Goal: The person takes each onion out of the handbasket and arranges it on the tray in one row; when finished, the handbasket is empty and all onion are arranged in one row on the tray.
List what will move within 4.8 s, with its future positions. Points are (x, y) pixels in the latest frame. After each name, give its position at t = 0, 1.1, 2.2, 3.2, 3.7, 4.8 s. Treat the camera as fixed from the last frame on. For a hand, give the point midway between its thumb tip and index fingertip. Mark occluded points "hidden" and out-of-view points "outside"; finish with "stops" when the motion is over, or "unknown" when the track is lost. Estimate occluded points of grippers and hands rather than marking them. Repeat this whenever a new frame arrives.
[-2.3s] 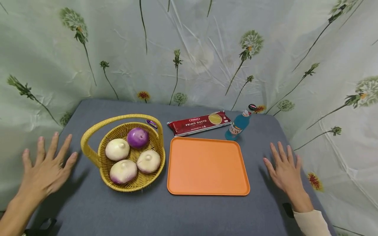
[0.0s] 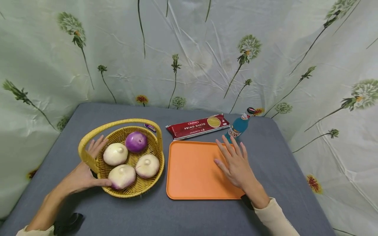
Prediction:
right hand: (214, 151) (176, 158) (145, 166) (138, 170) stops

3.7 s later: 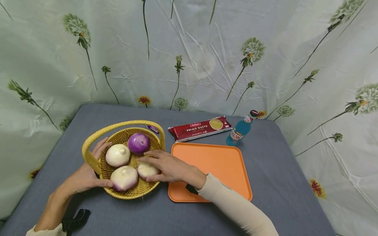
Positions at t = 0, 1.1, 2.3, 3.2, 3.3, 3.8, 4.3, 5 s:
small white onion with purple base: (149, 169) (146, 168) (170, 165) (200, 161) (203, 162) (215, 162) (227, 164) (234, 167)
right hand: (140, 171) (139, 169) (166, 167) (197, 163) (199, 164) (210, 164) (223, 165) (231, 167)

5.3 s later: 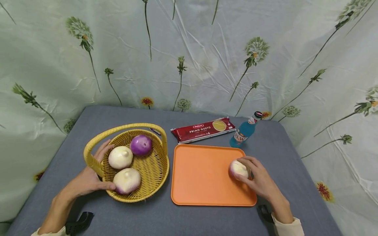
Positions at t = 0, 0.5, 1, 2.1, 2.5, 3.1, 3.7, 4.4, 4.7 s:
right hand: (236, 169) (236, 172) (239, 172) (240, 170) (239, 168) (234, 165) (222, 162) (201, 161) (191, 162)

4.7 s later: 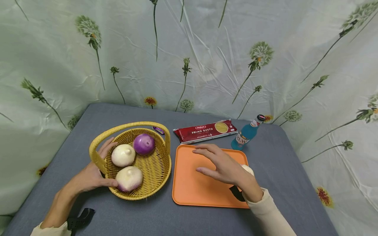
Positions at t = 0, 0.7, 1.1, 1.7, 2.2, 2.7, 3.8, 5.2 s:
right hand: (194, 162) (169, 167) (158, 169) (138, 170) (127, 178) (125, 181) (124, 181) (127, 178)

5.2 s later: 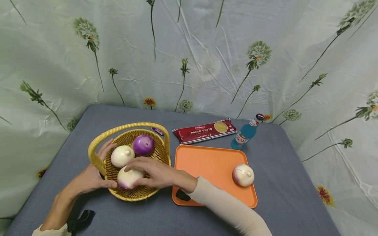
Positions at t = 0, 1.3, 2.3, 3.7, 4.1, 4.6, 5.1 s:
large white onion with purple base: (131, 177) (146, 170) (173, 169) (219, 166) (222, 168) stops
right hand: (126, 179) (145, 173) (173, 173) (218, 169) (222, 169) stops

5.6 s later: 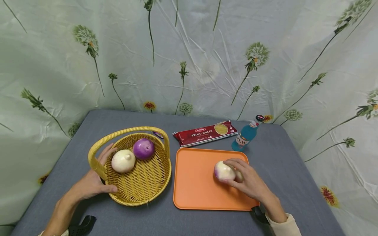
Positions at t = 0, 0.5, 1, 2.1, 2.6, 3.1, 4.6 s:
right hand: (223, 174) (222, 175) (223, 176) (223, 177) (222, 175) (218, 173) (189, 171)

